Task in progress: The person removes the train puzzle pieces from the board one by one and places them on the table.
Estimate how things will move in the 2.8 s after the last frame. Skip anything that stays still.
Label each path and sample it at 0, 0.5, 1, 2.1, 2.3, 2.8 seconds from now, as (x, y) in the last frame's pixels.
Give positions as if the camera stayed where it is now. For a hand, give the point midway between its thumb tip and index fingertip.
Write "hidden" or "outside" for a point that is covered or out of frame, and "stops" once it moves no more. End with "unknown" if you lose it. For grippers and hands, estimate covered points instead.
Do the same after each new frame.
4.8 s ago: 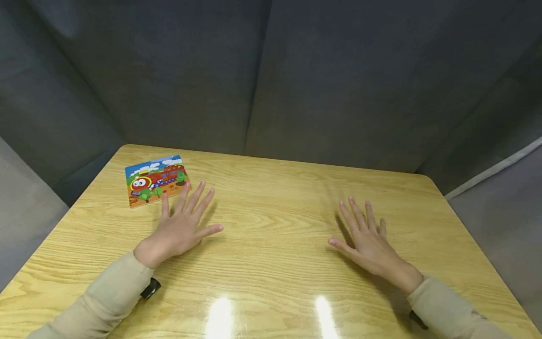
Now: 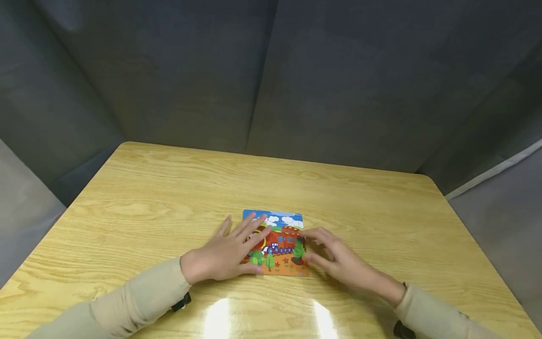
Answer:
puzzle piece with cloud and red carriage roof: (293, 223) (293, 223) (293, 223) (357, 223) (364, 224) (362, 225)

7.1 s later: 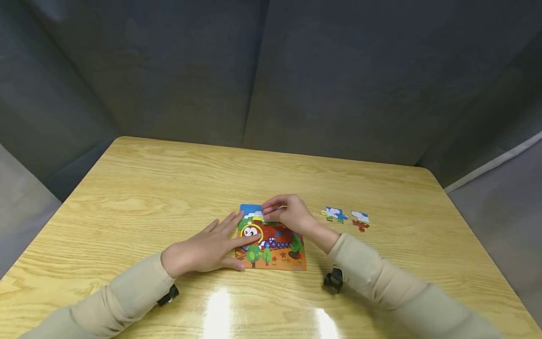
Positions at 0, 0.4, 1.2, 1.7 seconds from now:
puzzle piece with sky and train chimney: (251, 214) (251, 214) (251, 212) (310, 203)
right hand: (273, 210) (266, 209) (262, 208) (312, 197)

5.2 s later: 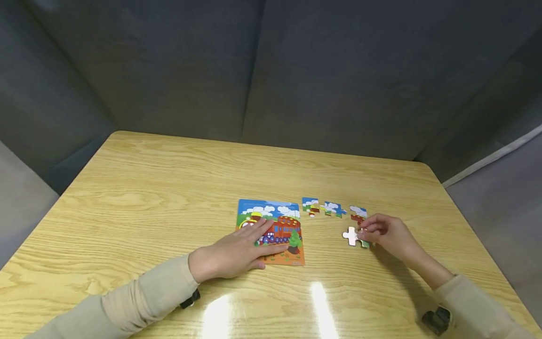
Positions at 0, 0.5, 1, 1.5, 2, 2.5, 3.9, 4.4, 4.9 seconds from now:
puzzle piece with red train body and wheel: (270, 232) (270, 232) (270, 232) (270, 232) (270, 229) (271, 228) (337, 236) stops
left hand: (284, 253) (284, 253) (284, 253) (280, 255) (272, 258) unknown
right hand: (364, 228) (369, 235) (363, 229) (297, 219) (283, 216) (284, 216) (348, 228) (321, 219) (274, 220)

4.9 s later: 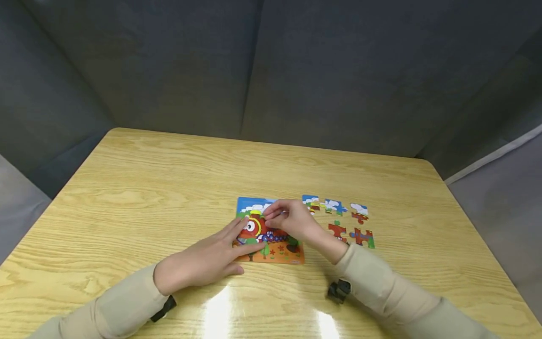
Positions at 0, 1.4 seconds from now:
puzzle piece with train face: (250, 228) (259, 220)

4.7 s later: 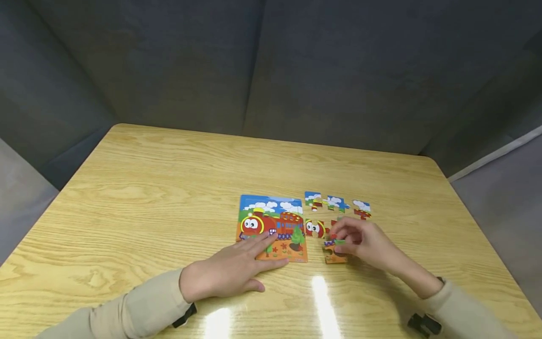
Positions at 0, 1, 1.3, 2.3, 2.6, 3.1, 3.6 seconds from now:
puzzle piece with tree and orange ground: (336, 250) (375, 265) (373, 259) (373, 259) (373, 259) (373, 259) hidden
puzzle piece with small tree and wheels: (272, 250) (272, 250) (272, 250) (272, 250) (269, 245) (288, 244) (339, 261)
right hand: (338, 240) (376, 255) (363, 246) (287, 233) (281, 239) (299, 240) (347, 252)

